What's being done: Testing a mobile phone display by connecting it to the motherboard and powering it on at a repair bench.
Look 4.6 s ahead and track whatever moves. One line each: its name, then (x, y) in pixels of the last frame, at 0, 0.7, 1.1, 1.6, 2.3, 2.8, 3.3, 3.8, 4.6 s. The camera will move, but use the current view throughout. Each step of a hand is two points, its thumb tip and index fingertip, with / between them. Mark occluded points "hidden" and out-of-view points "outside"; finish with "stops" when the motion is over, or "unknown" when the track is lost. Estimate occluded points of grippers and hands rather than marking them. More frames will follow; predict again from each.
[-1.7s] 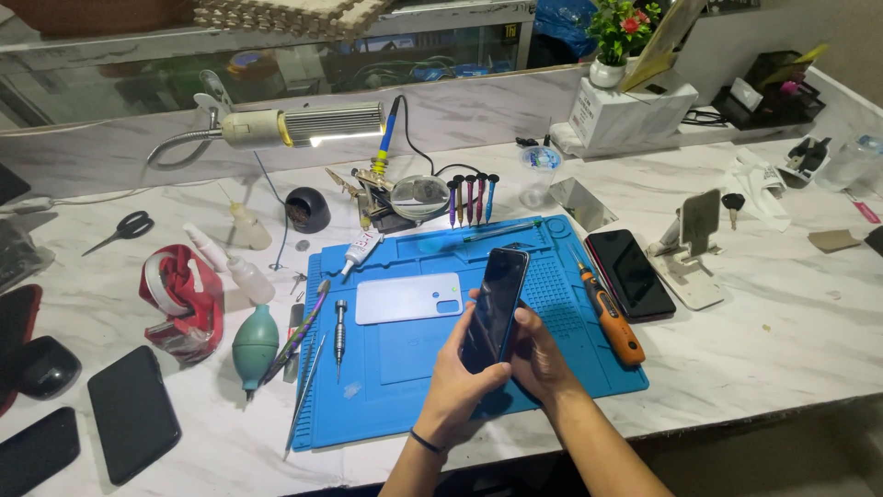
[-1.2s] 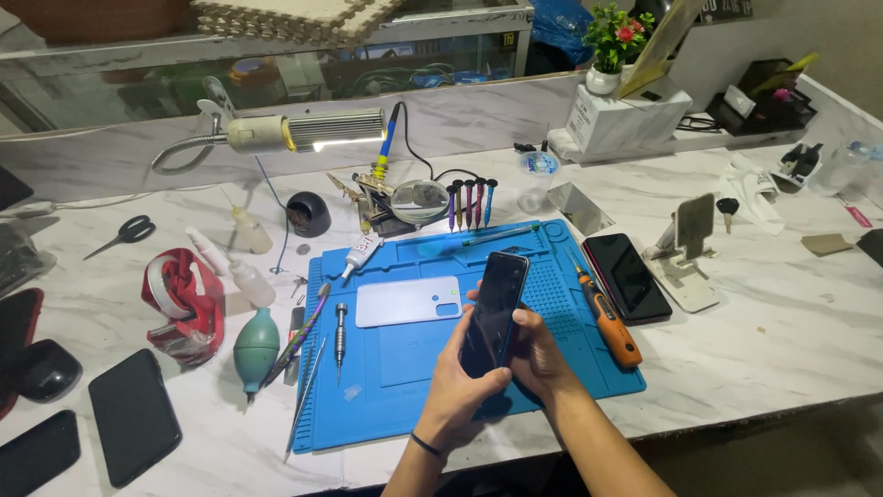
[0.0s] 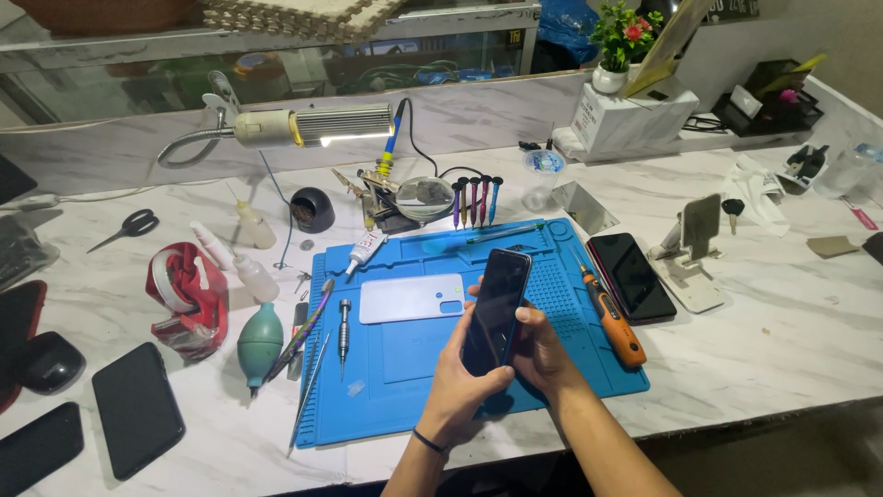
OPPO smartphone without back cover: (495, 312) (505, 318) (509, 317) (514, 317) (481, 309) (466, 304) (473, 300) (481, 296) (488, 292)
left hand: (512, 367)/(491, 301) (510, 375)/(474, 300) (510, 377)/(477, 302) (511, 376)/(475, 306) (503, 353)/(434, 302) (499, 349)/(427, 303) (470, 337)/(441, 299) (470, 366)/(448, 294) (474, 364)/(456, 296)
right hand: (515, 310)/(480, 285) (531, 324)/(482, 282) (532, 328)/(482, 284) (531, 328)/(484, 285) (516, 316)/(462, 328) (495, 309)/(446, 312) (505, 304)/(452, 312) (512, 299)/(457, 316) (521, 294)/(468, 300)

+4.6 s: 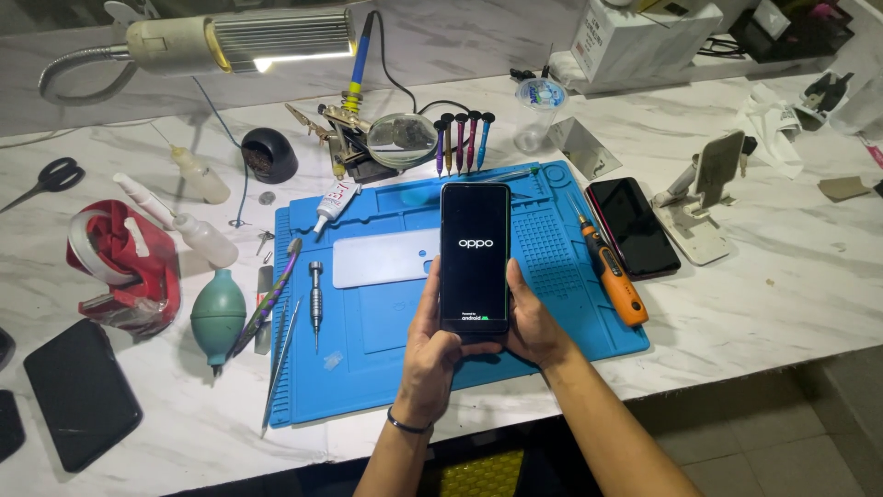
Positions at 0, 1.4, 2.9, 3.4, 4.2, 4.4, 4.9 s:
OPPO smartphone without back cover: (475, 257) (476, 260) (453, 226) stops
left hand: (460, 341)/(438, 261) (449, 302)/(448, 264) (439, 290)/(425, 227) (444, 288)/(418, 223) (439, 279)/(420, 224) (438, 275)/(420, 224) (433, 272)/(422, 225)
right hand: (513, 259)/(452, 265) (515, 259)/(455, 263) (487, 254)/(464, 237) stops

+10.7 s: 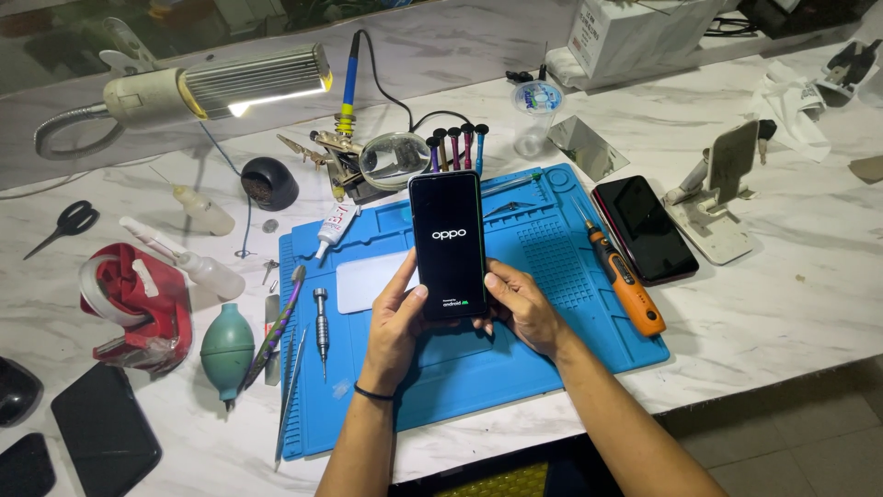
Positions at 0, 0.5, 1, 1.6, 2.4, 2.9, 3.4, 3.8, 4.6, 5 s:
left hand: (422, 289)/(416, 247) (421, 290)/(417, 247) (422, 290)/(417, 247) (421, 289)/(416, 247) (422, 291)/(416, 249) (433, 307)/(420, 248) (431, 316)/(421, 248) (435, 302)/(419, 248) stops
right hand: (485, 274)/(461, 276) (484, 275)/(460, 273) (485, 275)/(461, 275) (485, 276)/(460, 270) (484, 274)/(460, 274) (486, 274)/(463, 275) (486, 274)/(462, 269) (486, 274)/(463, 271) (496, 277)/(490, 235) (500, 276)/(494, 235)

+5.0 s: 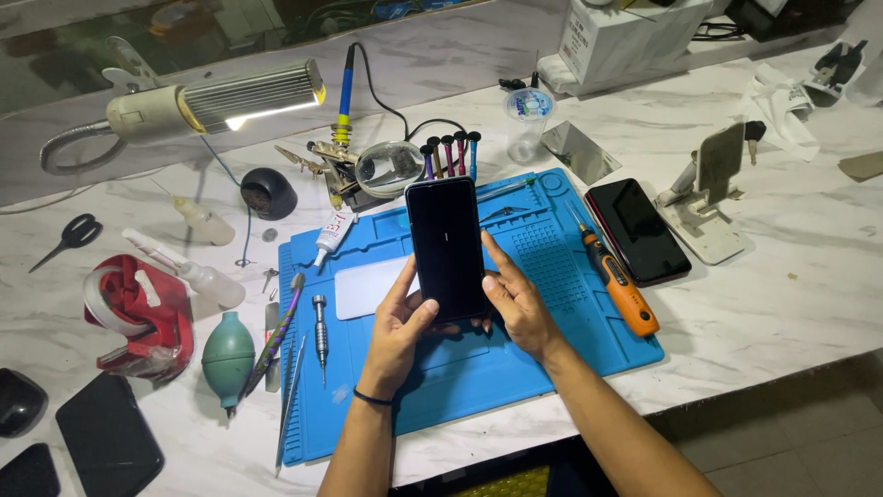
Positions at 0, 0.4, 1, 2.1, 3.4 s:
OPPO smartphone without back cover: (446, 248) (449, 248) (450, 250) (519, 276) (507, 272)
left hand: (435, 303)/(418, 251) (432, 304)/(420, 253) (432, 305)/(421, 254) (468, 314)/(474, 273) (444, 302)/(445, 276)
right hand: (497, 280)/(490, 239) (496, 279)/(490, 236) (492, 283)/(484, 241) (477, 305)/(492, 233) (484, 291)/(473, 253)

